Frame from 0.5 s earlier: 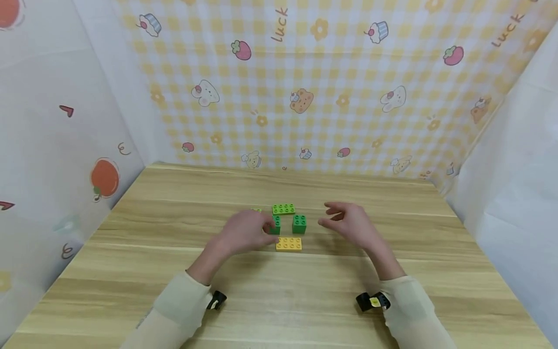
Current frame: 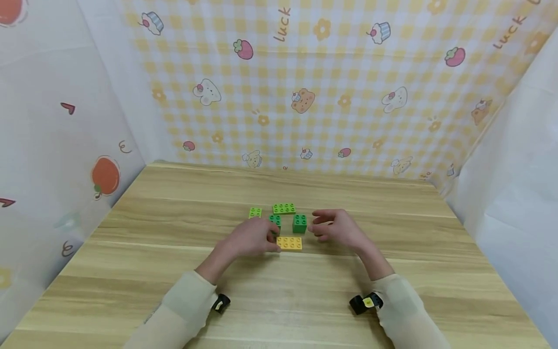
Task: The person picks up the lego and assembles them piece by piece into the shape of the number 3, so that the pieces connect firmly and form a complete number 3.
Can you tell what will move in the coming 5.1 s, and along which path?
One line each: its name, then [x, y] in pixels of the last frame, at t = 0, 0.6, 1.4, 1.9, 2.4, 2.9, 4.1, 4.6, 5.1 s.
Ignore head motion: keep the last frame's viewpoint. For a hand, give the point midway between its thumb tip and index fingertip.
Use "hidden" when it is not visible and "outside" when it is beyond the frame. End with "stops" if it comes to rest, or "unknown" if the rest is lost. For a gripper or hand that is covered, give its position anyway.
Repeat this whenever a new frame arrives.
dark green square brick: [300, 224] [300, 224] [300, 223] [300, 224] [299, 224] [298, 225] [295, 234] stops
right hand: [309, 221] [302, 222] [300, 223] [301, 223] [300, 223] [299, 225] [295, 234] stops

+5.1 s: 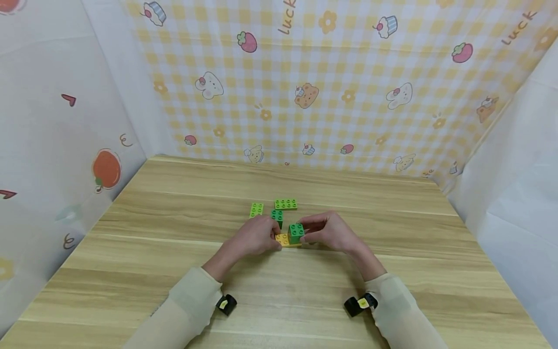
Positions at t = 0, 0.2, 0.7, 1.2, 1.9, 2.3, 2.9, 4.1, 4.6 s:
left hand: [277, 245] [277, 245] [277, 245] [277, 245] [276, 246] [276, 245] [263, 224] [252, 226] [247, 224]

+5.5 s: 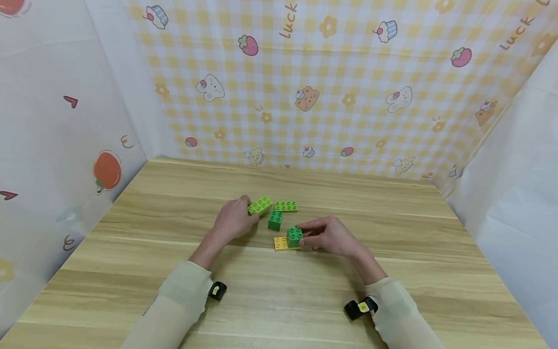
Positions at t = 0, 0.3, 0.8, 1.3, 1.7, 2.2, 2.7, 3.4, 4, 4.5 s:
lime green flat plate: [260, 206] [261, 205] [263, 202] [266, 202] [268, 203] [271, 204] [274, 206] [278, 210] [282, 213] [286, 219]
left hand: [250, 212] [252, 211] [253, 207] [255, 207] [258, 207] [261, 208] [262, 211] [266, 213] [270, 214] [274, 223]

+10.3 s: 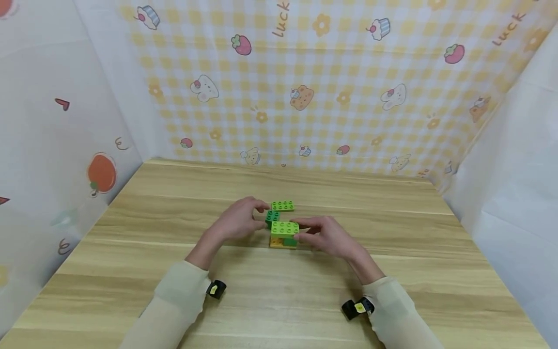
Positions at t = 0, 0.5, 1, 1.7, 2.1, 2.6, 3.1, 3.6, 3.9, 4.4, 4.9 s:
dark green square brick: [272, 218] [272, 218] [272, 218] [269, 219] [270, 213] [273, 211] [274, 208] [275, 208] [278, 209] [281, 212] [285, 214]
left hand: [264, 218] [266, 217] [265, 217] [264, 218] [263, 212] [266, 209] [267, 207] [268, 208] [270, 209] [274, 212] [278, 214]

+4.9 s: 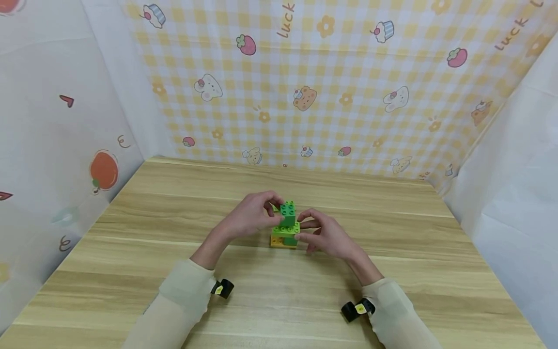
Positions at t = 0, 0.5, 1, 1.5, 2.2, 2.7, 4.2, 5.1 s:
left hand: [281, 214] [284, 218] [286, 221] [288, 221] [288, 224] [288, 223] [286, 228] [286, 229]

